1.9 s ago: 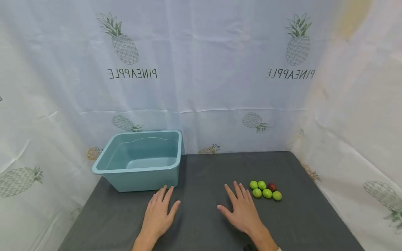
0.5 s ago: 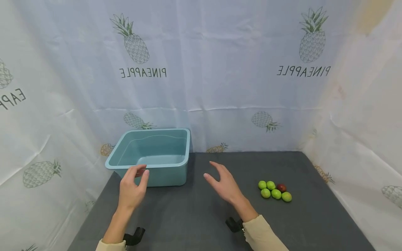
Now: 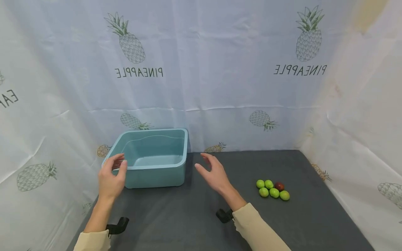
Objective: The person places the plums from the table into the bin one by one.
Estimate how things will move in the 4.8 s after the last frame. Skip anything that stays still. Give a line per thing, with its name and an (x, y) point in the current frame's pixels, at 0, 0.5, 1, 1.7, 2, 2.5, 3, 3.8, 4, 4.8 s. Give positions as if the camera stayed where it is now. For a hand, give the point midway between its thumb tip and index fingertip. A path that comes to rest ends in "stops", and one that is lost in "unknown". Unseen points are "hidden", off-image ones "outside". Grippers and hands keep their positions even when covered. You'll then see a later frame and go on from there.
light blue plastic bin: (150, 158) (150, 158) (150, 158) (151, 157) (151, 157) (152, 159) (156, 160) (161, 162) (163, 163) (170, 164)
left hand: (121, 160) (105, 155) (99, 152) (110, 155) (111, 154) (113, 156) (116, 157) (120, 160) (122, 161) (130, 162)
right hand: (198, 160) (191, 154) (185, 152) (180, 154) (181, 154) (184, 154) (187, 156) (193, 159) (196, 159) (204, 162)

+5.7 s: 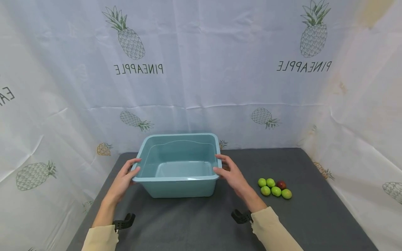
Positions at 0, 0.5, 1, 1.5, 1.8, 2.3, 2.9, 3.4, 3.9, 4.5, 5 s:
light blue plastic bin: (179, 165) (183, 166) (189, 167) (194, 168) (197, 169) (201, 171) (203, 174) (204, 176) stops
left hand: (137, 164) (142, 166) (147, 167) (153, 168) (156, 169) (159, 172) (161, 175) (162, 178) (162, 180) (162, 173) (163, 172)
right hand: (215, 163) (221, 165) (227, 166) (234, 168) (238, 169) (242, 171) (245, 174) (248, 176) (250, 179) stops

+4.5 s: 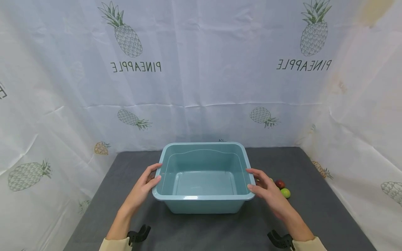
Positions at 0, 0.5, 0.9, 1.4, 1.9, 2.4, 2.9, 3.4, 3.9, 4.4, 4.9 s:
right hand: (249, 179) (249, 179) (250, 180) (262, 180) (274, 181) (283, 183) (288, 185) (289, 188) stops

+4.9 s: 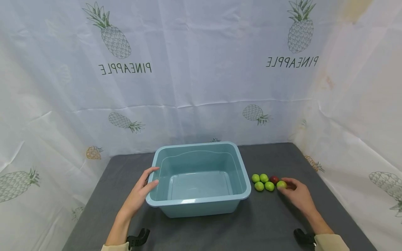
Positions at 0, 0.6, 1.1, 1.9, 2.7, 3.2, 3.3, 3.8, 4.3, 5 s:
green plum: (281, 185) (278, 180) (273, 175) (260, 169) (249, 163) (240, 158) (238, 156) (227, 149) (214, 144) (199, 142)
right hand: (282, 185) (279, 179) (274, 174) (261, 169) (249, 163) (240, 159) (238, 157) (227, 149) (213, 144) (198, 143)

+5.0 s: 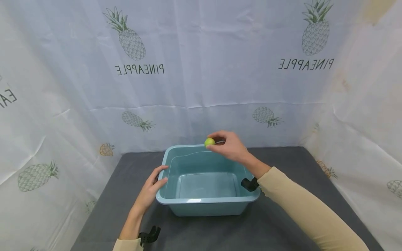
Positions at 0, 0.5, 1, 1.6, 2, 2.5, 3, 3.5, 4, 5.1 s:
green plum: (210, 143) (202, 144) (195, 148) (192, 154) (189, 159) (189, 163) (189, 175) stops
right hand: (208, 144) (198, 144) (192, 149) (189, 155) (187, 160) (187, 164) (187, 162) (189, 161) (200, 156) (245, 166)

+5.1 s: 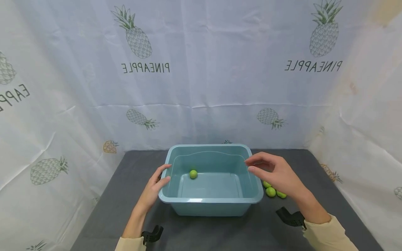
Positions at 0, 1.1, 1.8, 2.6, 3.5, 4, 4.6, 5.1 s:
dark red plum: (288, 187) (288, 187) (288, 187) (288, 185) (288, 181) (285, 175) (279, 168) (274, 165)
right hand: (250, 168) (285, 170) (290, 178) (289, 185) (289, 180) (287, 175) (281, 168) (275, 165)

